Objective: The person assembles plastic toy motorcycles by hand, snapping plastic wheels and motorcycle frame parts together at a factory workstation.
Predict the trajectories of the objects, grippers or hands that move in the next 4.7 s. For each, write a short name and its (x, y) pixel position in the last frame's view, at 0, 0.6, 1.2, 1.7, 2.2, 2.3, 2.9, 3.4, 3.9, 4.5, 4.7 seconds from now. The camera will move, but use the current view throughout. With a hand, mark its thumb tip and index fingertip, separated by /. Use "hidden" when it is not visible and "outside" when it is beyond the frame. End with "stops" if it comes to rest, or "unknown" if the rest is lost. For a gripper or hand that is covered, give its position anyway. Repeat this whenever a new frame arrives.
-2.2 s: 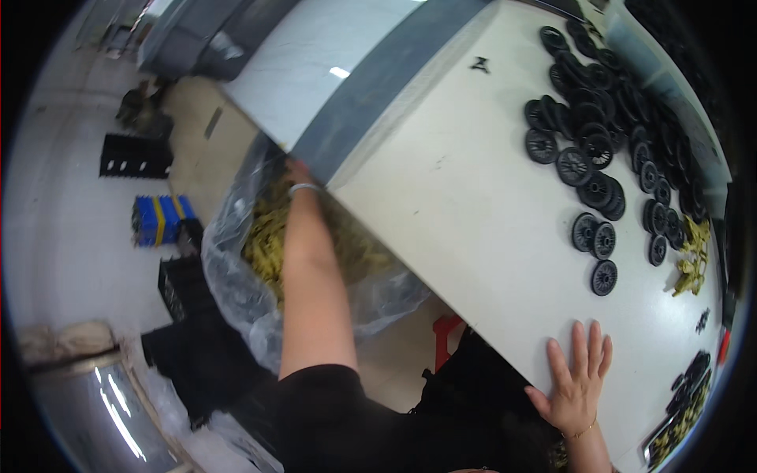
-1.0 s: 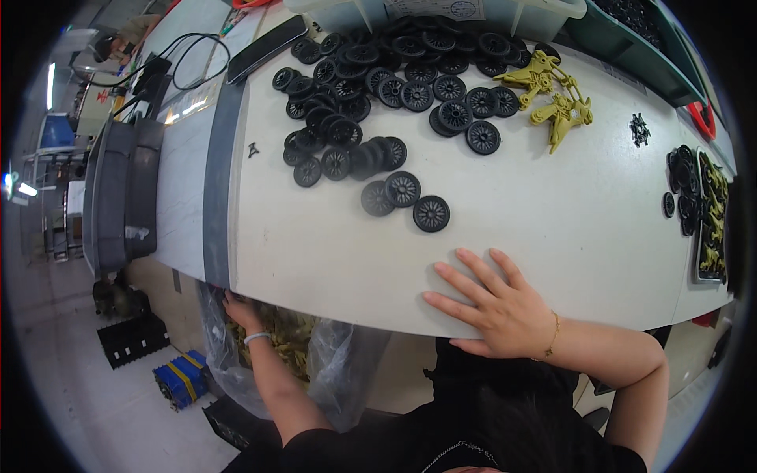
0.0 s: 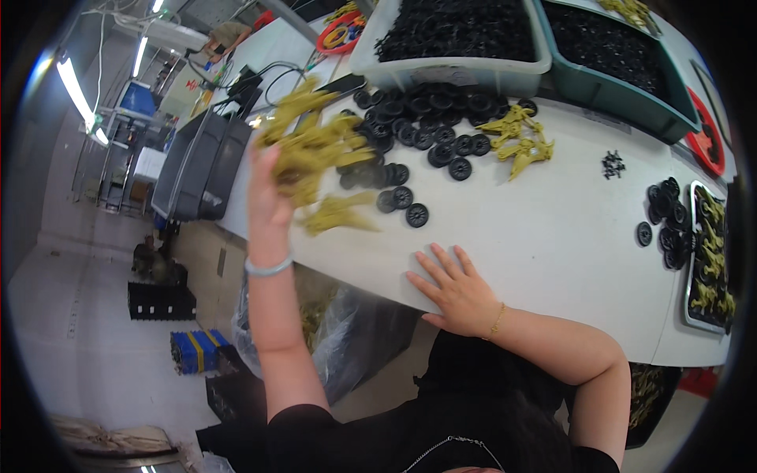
bunch of yellow motorcycle frames: (313, 148) (488, 116) (496, 134) (496, 134) (496, 134) (496, 134) (496, 134) (485, 135) (467, 142) (447, 132) (461, 139)
bunch of black wheels: (394, 193) (394, 193) (394, 193) (390, 181) (419, 237) (438, 248) (603, 273) (670, 259) stops
left hand: (272, 151)/(266, 132) (477, 109)/(446, 98) (448, 127)/(435, 109) (431, 171)/(406, 122) (429, 271)/(434, 236) (447, 293)/(454, 254) (598, 323)/(619, 288) (550, 169)/(557, 139) (524, 186)/(530, 165) (488, 172)/(495, 152) (447, 144)/(440, 120)
right hand: (426, 317)/(412, 273) (423, 319)/(408, 276) (627, 241)/(659, 196) (642, 209)/(659, 177) (643, 208)/(658, 181) (643, 206)/(659, 180) (659, 203)/(674, 179) (610, 241)/(626, 196) (613, 234)/(629, 194) stops

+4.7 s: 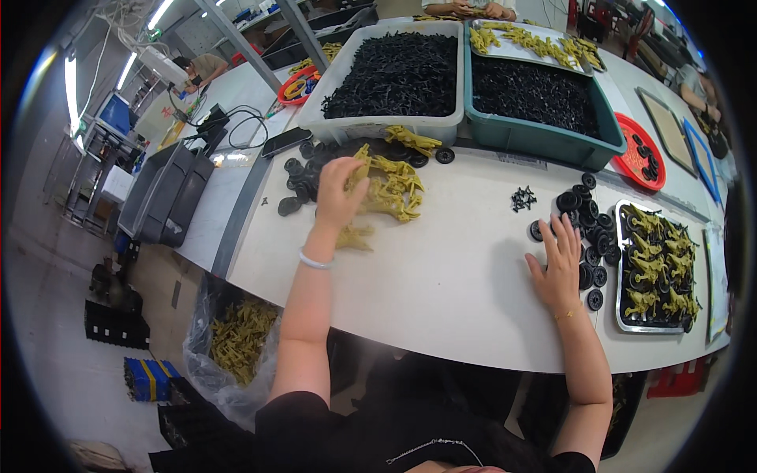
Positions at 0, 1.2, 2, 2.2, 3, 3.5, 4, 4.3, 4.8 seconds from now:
handful of black plastic parts: hidden (443, 81) (432, 82) (437, 71) (463, 178) (456, 191) stops
left hand: (370, 190)/(366, 170) (412, 224)/(397, 182) (416, 233)/(412, 192) (414, 233)/(411, 193) (412, 236)/(413, 196) (410, 238)/(410, 197) unknown
right hand: (531, 258)/(542, 224) (443, 89)/(425, 60) (438, 97)/(426, 76) (437, 82)/(430, 63) (465, 186)/(457, 160) (444, 162)/(448, 145) (402, 128)/(398, 93) (406, 120)/(398, 91) (415, 110)/(406, 90)

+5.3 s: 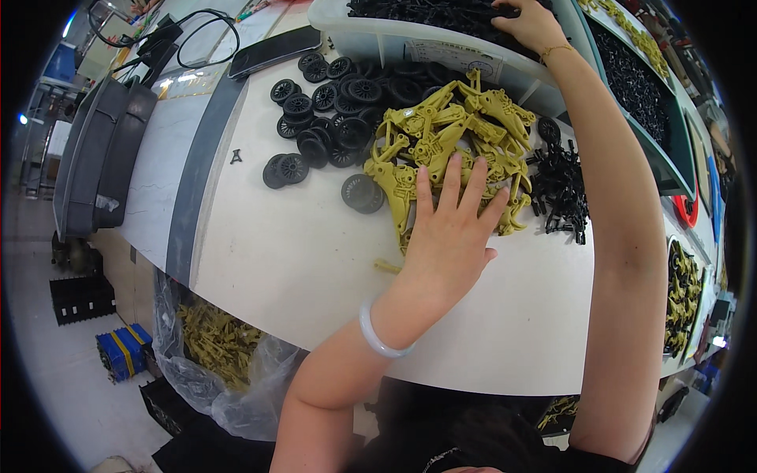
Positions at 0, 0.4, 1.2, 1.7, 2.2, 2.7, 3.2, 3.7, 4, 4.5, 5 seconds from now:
handful of black plastic parts: (503, 14) (526, 51) (567, 148) (557, 164) stops
handful of small black plastic pieces: hidden hidden hidden hidden hidden hidden (639, 115) (682, 152) (625, 206) (620, 211) (620, 211)
left hand: (490, 252)/(504, 194) (491, 250)/(506, 193) (478, 244)/(498, 190) (473, 247)/(491, 190) (471, 247)/(488, 190) unknown
right hand: (503, 20)/(503, 4) outside/(536, 1) (566, 152)/(565, 131) (567, 163)/(575, 125) (605, 129)/(616, 91) (609, 128)/(614, 93) (628, 99)/(643, 98) (666, 140)/(666, 130) (614, 210)/(622, 189) (644, 204)/(645, 176) (608, 304)/(627, 279)

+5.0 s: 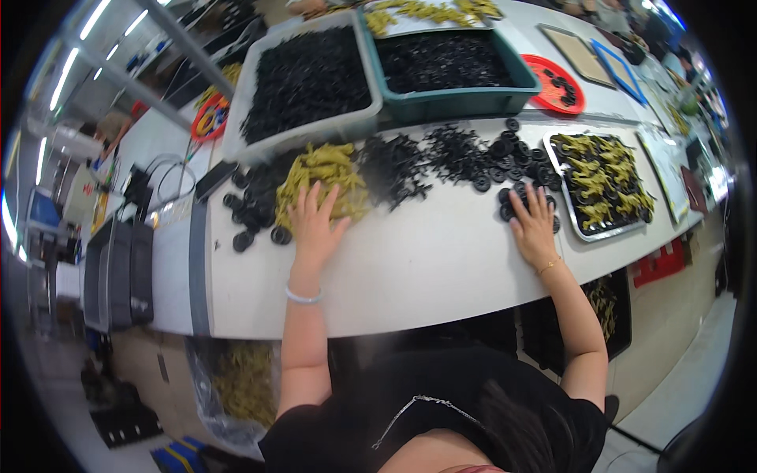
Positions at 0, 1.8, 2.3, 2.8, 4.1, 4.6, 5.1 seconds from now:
yellow motorcycle frame half with fork: hidden (423, 267) (421, 259) (420, 259) (408, 233) stops
yellow motorcycle frame half: hidden (408, 265) (266, 284) (265, 291) stops
yellow motorcycle frame half with fork: hidden hidden hidden hidden (486, 274) (487, 253) (500, 260)
yellow motorcycle frame half: hidden hidden hidden hidden (482, 270) (482, 249) (498, 245)
left hand: (345, 223)/(335, 189) (433, 276)/(439, 268) (250, 280)/(243, 279) (289, 249)/(284, 244) (481, 286)/(484, 265) (471, 264)/(478, 238) (498, 235)/(481, 234)
right hand: (513, 223)/(513, 194) (446, 280)/(451, 276) (448, 272)/(451, 269) (449, 272)/(450, 267) (492, 279)/(491, 268) (505, 260)/(500, 250) (494, 272)/(505, 257)

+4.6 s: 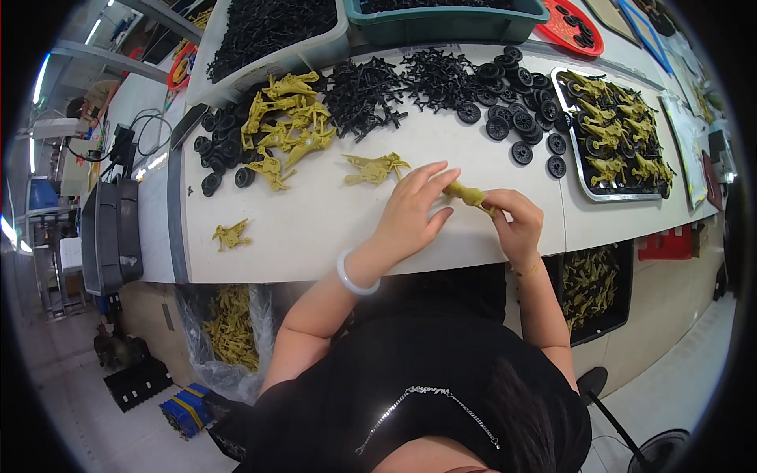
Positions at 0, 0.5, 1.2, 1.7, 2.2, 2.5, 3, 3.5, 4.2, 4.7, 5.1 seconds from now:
yellow motorcycle frame half with fork: (468, 196) (484, 207) (487, 179) (495, 184) (464, 163) stops
yellow motorcycle frame half: (462, 192) (482, 188) (481, 173) (495, 167) (230, 209) (221, 230) hidden hidden hidden hidden hidden
yellow motorcycle frame half: (271, 171) (271, 171) (271, 171) (271, 171) (271, 171) (271, 171) (239, 179) (234, 215) stops
yellow motorcycle frame half with fork: (310, 143) (310, 143) (310, 143) (310, 143) (310, 143) (310, 143) (310, 143) (310, 143) (313, 140) (396, 217) (400, 220)
yellow motorcycle frame half: hidden hidden hidden hidden (312, 141) (312, 141) (312, 141) (312, 141) (312, 138) (392, 214) (396, 217)
left hand: (448, 208)/(457, 178) (482, 177)/(462, 173) (477, 197)/(487, 186) (486, 174)/(491, 167) (217, 195)/(216, 188) (251, 183)/(240, 169) (232, 194)/(230, 189) (221, 208)/(217, 203) (305, 158)/(300, 143) (382, 223)/(386, 212) (403, 235)/(411, 225)
right hand: (492, 208)/(486, 195) (477, 221)/(491, 204) (481, 206)/(490, 197) (493, 199)/(501, 198) (490, 187)/(497, 183) (492, 186)/(499, 181) (493, 185)/(499, 180) (494, 186)/(499, 181) (492, 185)/(498, 180) (426, 243)/(428, 227) (421, 242)/(426, 238)

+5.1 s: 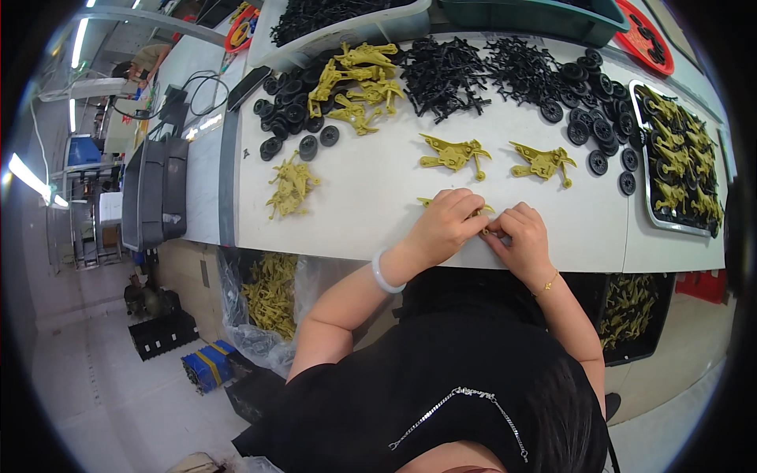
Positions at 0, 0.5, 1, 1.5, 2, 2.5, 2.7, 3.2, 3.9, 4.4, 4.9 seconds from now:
yellow motorcycle frame half with fork: (471, 212) (454, 216) stops
yellow motorcycle frame half: (466, 207) (298, 171) (296, 163) (296, 163) (296, 163) (296, 163) hidden hidden hidden hidden hidden
yellow motorcycle frame half with fork: (354, 116) (354, 116) (357, 134) (374, 134) (449, 175) (564, 224) stops
black spoked toy wheel: (329, 136) (329, 136) (329, 136) (329, 136) (329, 136) (329, 136) (331, 140) (336, 150) (424, 167) stops
black spoked toy wheel: hidden hidden hidden (578, 134) (578, 134) (578, 134) (578, 134) (577, 133) (482, 171) stops
left hand: (471, 227)/(482, 219) (297, 154)/(284, 148) (361, 141)/(353, 131) (365, 156)/(371, 134) (425, 189)/(427, 169) (462, 152)/(462, 144) (346, 131)/(342, 125) (344, 162)/(340, 146) (425, 184)/(422, 162) (376, 151)/(368, 133) (317, 151)/(308, 136)
right hand: (487, 237)/(494, 234) (487, 236)/(493, 234) (485, 236)/(490, 231) (486, 236)/(488, 226) (497, 233)/(503, 215) (571, 223)/(579, 209) (596, 192)/(601, 177) (576, 150)/(579, 136) (487, 190)/(480, 166) (527, 165)/(525, 139) (583, 140)/(586, 110)

